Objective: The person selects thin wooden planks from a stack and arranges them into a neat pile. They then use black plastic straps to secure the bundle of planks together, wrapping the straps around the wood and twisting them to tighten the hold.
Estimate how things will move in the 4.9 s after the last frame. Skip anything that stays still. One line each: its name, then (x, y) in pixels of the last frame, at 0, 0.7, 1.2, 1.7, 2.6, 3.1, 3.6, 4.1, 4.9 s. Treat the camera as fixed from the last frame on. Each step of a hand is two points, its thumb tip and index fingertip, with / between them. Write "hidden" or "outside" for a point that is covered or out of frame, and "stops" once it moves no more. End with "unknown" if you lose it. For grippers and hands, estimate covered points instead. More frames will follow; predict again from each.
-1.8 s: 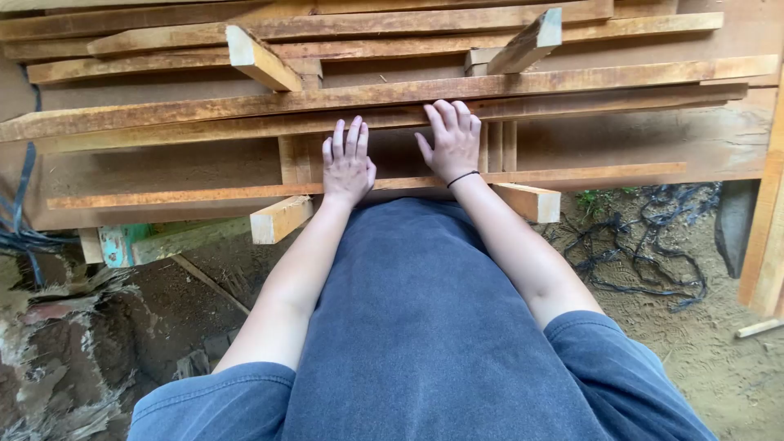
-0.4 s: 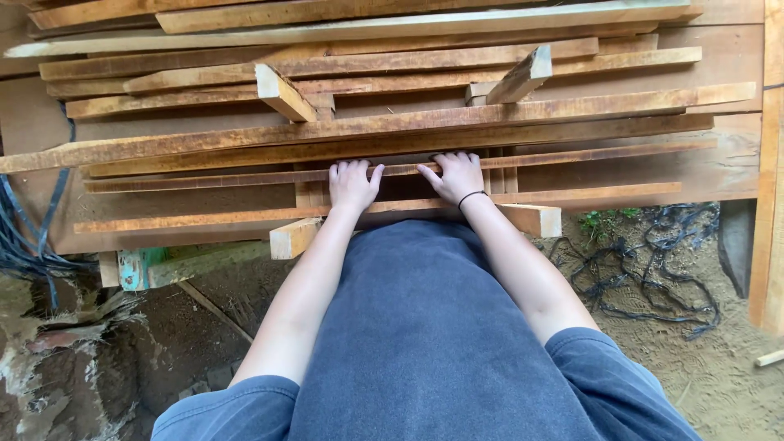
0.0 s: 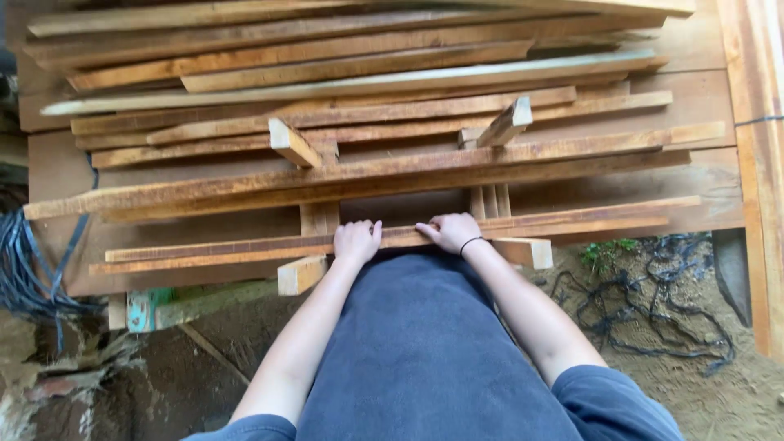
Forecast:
thin golden-brown wooden plank: (398, 186) (398, 186) (398, 186) (401, 201) (402, 214) (401, 212) (400, 209) (402, 206) (402, 222)
left hand: (380, 223)/(369, 233) (377, 235)/(378, 223) (371, 225)/(374, 199) (373, 214)/(371, 191) (380, 224)/(369, 210) (383, 231)/(379, 223) (382, 239)/(379, 233) (378, 224)/(374, 205) (384, 228)/(372, 228)
right hand: (420, 227)/(431, 230) (422, 230)/(426, 213) (434, 210)/(439, 190) (435, 209)/(438, 190) (426, 220)/(431, 208) (425, 233)/(430, 219) (422, 242)/(424, 230) (424, 223)/(433, 200) (430, 225)/(438, 215)

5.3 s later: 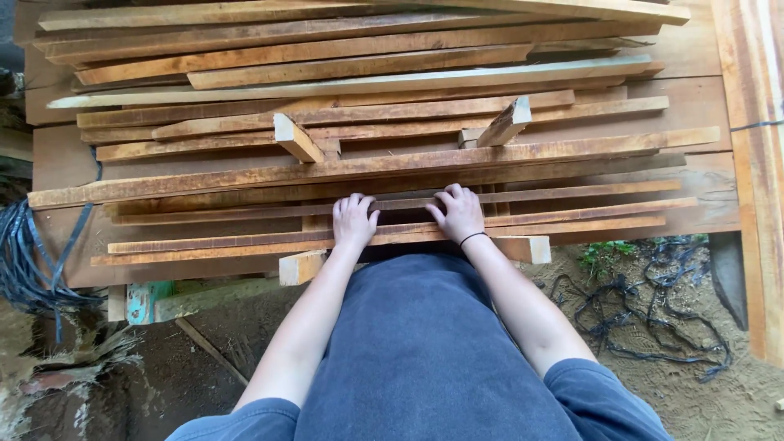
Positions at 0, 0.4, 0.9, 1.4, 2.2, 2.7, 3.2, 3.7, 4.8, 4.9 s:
thin brown wooden plank: (394, 185) (394, 185) (394, 187) (400, 188) (395, 201) stops
long mottled wooden plank: (364, 167) (364, 167) (364, 167) (364, 167) (364, 167) (364, 167) (364, 167) (385, 176) (393, 232) (391, 238)
left hand: (377, 213)/(372, 201) (378, 213)/(372, 214) (373, 208)/(368, 207) (376, 210)/(368, 193) (380, 201)/(366, 197) (387, 208)/(368, 200) (386, 207)/(375, 193) (381, 187)/(380, 170) (393, 220)/(387, 216) (387, 194)/(383, 177)
right hand: (430, 209)/(437, 197) (426, 211)/(431, 207) (440, 199)/(441, 183) (438, 194)/(443, 188) (419, 202)/(437, 194) (414, 217)/(433, 195) (418, 205)/(429, 180) (436, 187)/(439, 164) (426, 227)/(431, 213) (420, 198)/(429, 180)

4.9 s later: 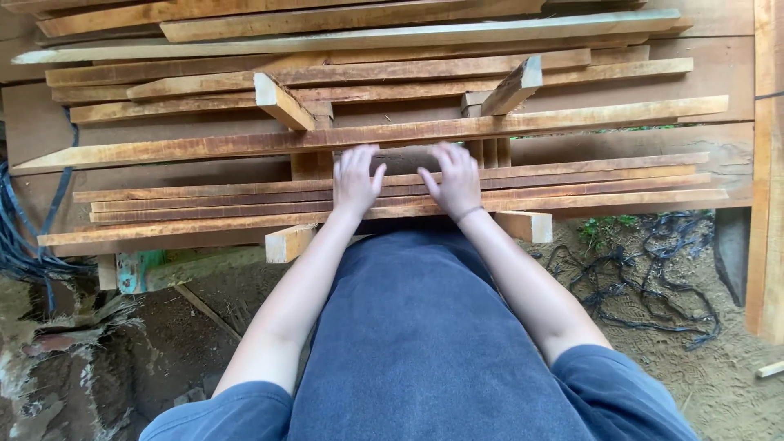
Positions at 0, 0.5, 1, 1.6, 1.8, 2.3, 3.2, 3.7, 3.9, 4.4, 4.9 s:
long pointed wooden plank: (374, 134) (385, 185) (395, 209) stops
yellow-orange wooden plank: hidden (392, 137) (392, 137) (397, 134) (398, 145) (399, 185) (400, 193) stops
short pale wooden plank: hidden hidden hidden hidden (408, 144) (408, 144) (409, 142) (397, 172) (400, 177) stops
left hand: (384, 167)/(380, 149) (369, 196)/(365, 174) (383, 209)/(375, 196) (371, 154)/(367, 123) (371, 161)/(370, 141) (384, 187)/(375, 179) (389, 170)/(379, 148) (393, 172)/(384, 161) (395, 185)/(388, 169) stops
right hand: (418, 172)/(429, 153) (425, 192)/(424, 168) (419, 216)/(427, 191) (421, 147)/(431, 116) (427, 157)/(432, 134) (420, 190)/(428, 172) (409, 155)/(426, 129) (412, 175)/(420, 161) (413, 185)/(422, 168) (413, 183)/(421, 170) (411, 196)/(422, 170)

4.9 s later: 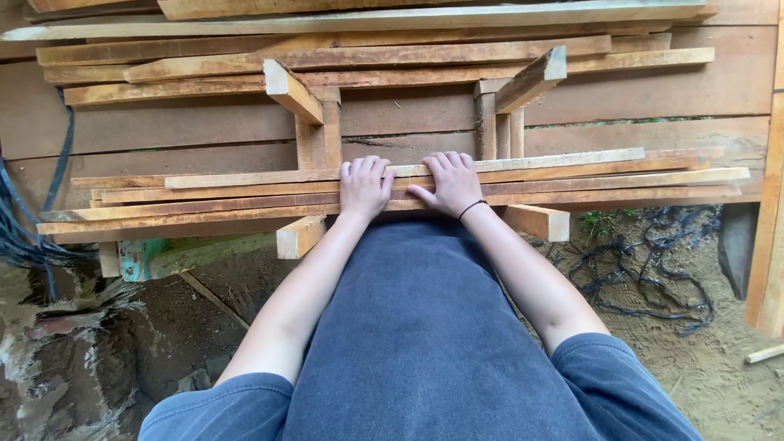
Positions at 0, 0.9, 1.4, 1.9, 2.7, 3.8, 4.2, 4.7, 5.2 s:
thin reddish-brown wooden plank: (402, 195) (402, 195) (402, 195) (402, 149) (410, 138) hidden hidden hidden hidden
long mottled wooden plank: (387, 207) (387, 207) (382, 210) (388, 166) (377, 158) (381, 148) stops
long pointed wooden plank: (397, 202) (397, 202) (390, 205) (398, 161) (383, 153) (386, 141) stops
yellow-orange wooden plank: (402, 184) (402, 184) (392, 187) (396, 147) (396, 133) (398, 124) stops
short pale wooden plank: (407, 170) (402, 170) (400, 175) (406, 131) (400, 120) (409, 107) stops
black plastic strap: (62, 159) (62, 159) (62, 159) (62, 159) (62, 159) (62, 159) (62, 159) (59, 166) (76, 177)
left hand: (394, 171)/(388, 164) (398, 213)/(386, 163) (373, 196)/(367, 205) (368, 143)/(370, 161) (400, 132)/(379, 106) (345, 115)/(346, 106) (122, 149)/(121, 138) (48, 196)/(49, 189) (80, 195)/(74, 191)
right hand: (411, 188)/(423, 162) (426, 212)/(418, 159) (428, 214)/(415, 163) (439, 166)/(420, 120) (430, 161)/(417, 106) (345, 125)/(338, 111) (142, 163)/(128, 147) (83, 211)/(85, 197) (92, 189)/(101, 174)

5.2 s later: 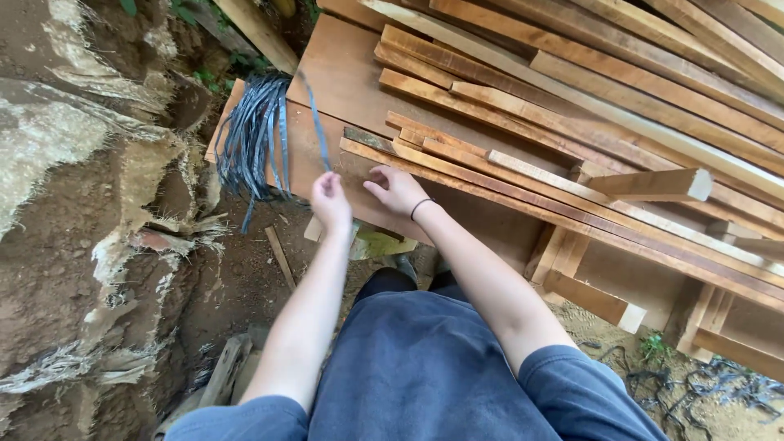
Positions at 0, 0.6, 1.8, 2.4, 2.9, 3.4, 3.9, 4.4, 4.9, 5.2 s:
black plastic strap: (325, 157) (528, 142) (528, 211) (509, 214) (513, 189) (509, 192) (518, 187) (515, 196) (516, 199) (521, 202)
left hand: (337, 180)/(333, 174) (460, 202)/(470, 207) (515, 237)/(514, 231) (533, 252)/(513, 231) (548, 219)/(531, 190) (563, 204)/(571, 199) (556, 185)/(549, 182) (537, 189)/(536, 189) (539, 190)/(536, 193) (548, 196)/(535, 200)
right hand: (368, 185)/(371, 173) (535, 141)/(532, 137) (564, 197)/(550, 187) (550, 183)/(544, 177) (551, 188)/(551, 175) (547, 184)/(543, 187) (547, 183)/(542, 186) (562, 195)/(556, 181) (553, 198)/(551, 185) (567, 177)/(558, 185)

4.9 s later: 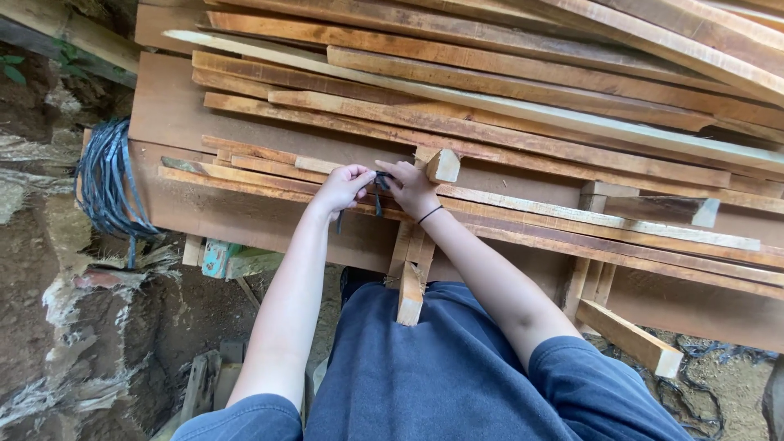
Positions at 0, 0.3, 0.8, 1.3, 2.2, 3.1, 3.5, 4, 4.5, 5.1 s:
black plastic strap: (377, 184) (386, 186) (388, 200) (394, 195) (388, 184) (384, 194) (384, 185) (380, 172) stops
left hand: (368, 175)/(371, 178) (389, 178)/(384, 184) (385, 216)/(385, 230) (392, 204)/(399, 224) (381, 182)/(388, 199) (383, 210)/(376, 234) (346, 165)/(348, 181) (373, 173)/(378, 165) (376, 167)/(374, 164) (377, 168)/(375, 166)
right hand: (386, 180)/(378, 167) (390, 157)/(384, 167) (392, 155)/(398, 161) (387, 147)/(389, 153) (385, 144)/(387, 152) (384, 162)/(383, 163) (386, 154)/(386, 153) (383, 156)/(379, 163) (382, 152)/(379, 160) (382, 165)/(379, 162)

